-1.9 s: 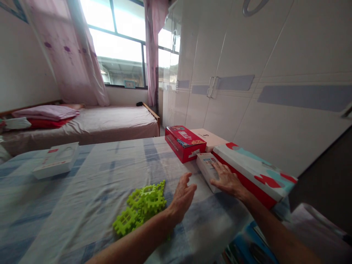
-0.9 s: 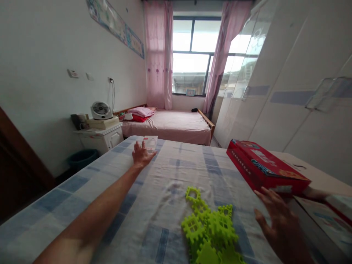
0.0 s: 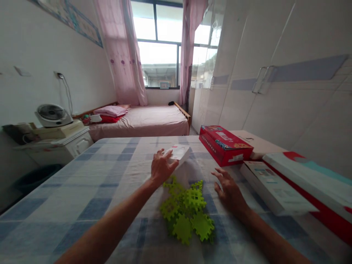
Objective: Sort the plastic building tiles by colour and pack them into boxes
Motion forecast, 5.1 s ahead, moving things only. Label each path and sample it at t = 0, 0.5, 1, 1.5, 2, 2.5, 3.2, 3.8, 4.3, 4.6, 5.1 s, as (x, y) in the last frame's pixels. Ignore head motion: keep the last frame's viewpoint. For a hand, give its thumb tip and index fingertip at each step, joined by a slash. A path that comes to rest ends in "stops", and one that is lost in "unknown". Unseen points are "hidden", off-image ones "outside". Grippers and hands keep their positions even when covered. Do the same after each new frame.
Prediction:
small white box base: (178, 161) (189, 164) stops
white lid with light bulb picture: (177, 153) (166, 155) (155, 157) stops
bunch of lime green tiles: (190, 202) (190, 202) (190, 202) (191, 201) (190, 161) stops
green square tile: (203, 225) (203, 225) (203, 225) (203, 225) (203, 225) (203, 225) (203, 225) (203, 225) (203, 225) (205, 226) (193, 200)
right hand: (218, 183)/(211, 173) (214, 184)/(208, 175) (192, 231)/(185, 192) (188, 206)/(185, 194) (184, 158)/(186, 154) (194, 184)/(192, 172) (191, 192)/(187, 189) (197, 157)/(195, 153) (209, 231)/(202, 210) (207, 225)/(206, 216) (193, 207)/(191, 196)

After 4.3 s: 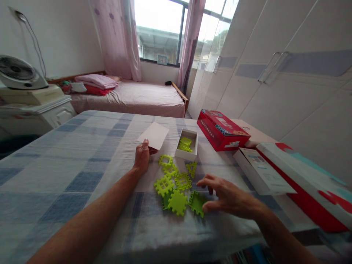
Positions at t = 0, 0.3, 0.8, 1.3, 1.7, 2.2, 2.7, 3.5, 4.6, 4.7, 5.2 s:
green square tile: (198, 203) (200, 201) (189, 179) (187, 144) (185, 144) (185, 144) (185, 144) hidden hidden hidden hidden
green triangular tile: (191, 169) (191, 169) (191, 169) (191, 169) (191, 168) (191, 193) (183, 213) hidden hidden hidden hidden
green square tile: (178, 202) (178, 202) (178, 202) (178, 202) (178, 202) (178, 202) (178, 200) (187, 143) stops
green window-frame tiles: (166, 175) (166, 175) (166, 175) (166, 175) (166, 175) (166, 175) (166, 175) (166, 175) (165, 180) (166, 180) (166, 188)
right hand: (203, 206)/(197, 188) (201, 201)/(201, 193) (188, 185)/(187, 175) (193, 141)/(196, 138) (191, 168)/(194, 163) (184, 192)/(181, 183) (176, 210)/(178, 194) (189, 139)/(193, 133) (168, 177)/(165, 163) (169, 176)/(166, 162) (169, 184)/(160, 171)

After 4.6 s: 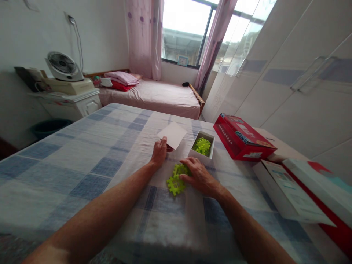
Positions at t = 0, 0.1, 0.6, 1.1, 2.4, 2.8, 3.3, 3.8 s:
white lid with light bulb picture: (173, 135) (173, 135) (173, 135) (174, 135) (174, 135) (173, 134) (177, 129) (201, 134)
green window-frame tiles: (178, 179) (179, 179) (179, 187) (178, 188) (202, 145) stops
left hand: (168, 134)/(173, 143) (168, 135)/(173, 143) (169, 134)/(173, 143) (169, 135)/(173, 143) (169, 135)/(174, 142) (169, 136)/(174, 144) (173, 137)/(176, 146) (193, 141)/(199, 133)
right hand: (181, 177)/(179, 162) (182, 176)/(181, 162) (183, 183)/(175, 169) (180, 189)/(174, 179) (208, 138)/(203, 138) (204, 145)/(200, 144) (202, 148)/(198, 143) (221, 144)/(219, 140)

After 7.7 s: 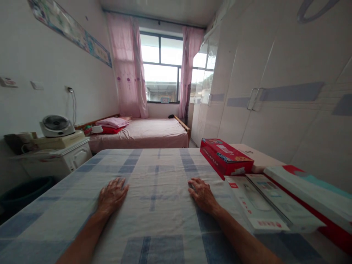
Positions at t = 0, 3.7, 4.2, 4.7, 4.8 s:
right hand: (190, 188)/(188, 183) (192, 190)/(188, 182) (191, 189)/(188, 183) (258, 201)/(257, 184) (276, 216)/(280, 199)

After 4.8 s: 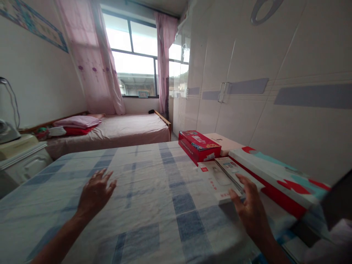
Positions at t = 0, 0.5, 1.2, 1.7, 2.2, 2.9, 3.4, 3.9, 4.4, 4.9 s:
small white box base: (216, 187) (216, 187) (215, 186) (211, 193) (174, 189) (44, 201) (53, 193) (52, 192) (82, 176) (135, 197)
white lid with light bulb picture: (218, 180) (218, 180) (214, 179) (210, 180) (177, 173) (148, 168) (144, 172) (144, 172) (135, 170) (132, 178)
bunch of lime green tiles: hidden hidden hidden hidden (165, 178) (39, 200) (66, 203) (71, 210) stops
left hand: (116, 180)/(113, 172) (211, 192)/(209, 186) (209, 183)/(212, 184) (202, 185)/(205, 183) (168, 182)/(171, 179) (25, 208)/(28, 198) (48, 213)/(44, 197) (41, 221)/(39, 201) (61, 199)/(44, 195) (123, 196)/(122, 190)
right hand: (231, 188)/(235, 174) (237, 200)/(239, 190) (232, 198)/(235, 190) (220, 191)/(220, 185) (185, 186)/(184, 183) (156, 180)/(156, 178) (154, 182)/(154, 181) (154, 182)/(154, 182) (151, 183)/(147, 181) (149, 189)/(145, 187)

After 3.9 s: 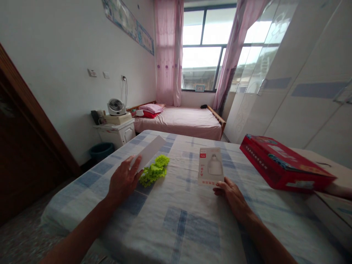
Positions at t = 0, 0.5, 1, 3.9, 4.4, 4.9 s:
small white box base: (146, 154) (163, 150) (198, 186) (155, 135) (155, 141) (155, 141)
white lid with light bulb picture: (211, 166) (206, 162) (203, 169) (156, 131) (157, 135) (157, 135)
long white printed box: (333, 216) (333, 216) (333, 216) (333, 216) outside outside
left hand: (141, 170)/(141, 157) (154, 162)/(144, 155) (189, 180)/(184, 173) (163, 139)/(155, 132) (201, 205)/(207, 192) (199, 205)/(207, 198)
right hand: (216, 181)/(214, 180) (216, 181)/(210, 177) (213, 186)/(208, 181) (206, 188)/(201, 188) (340, 226)/outside outside

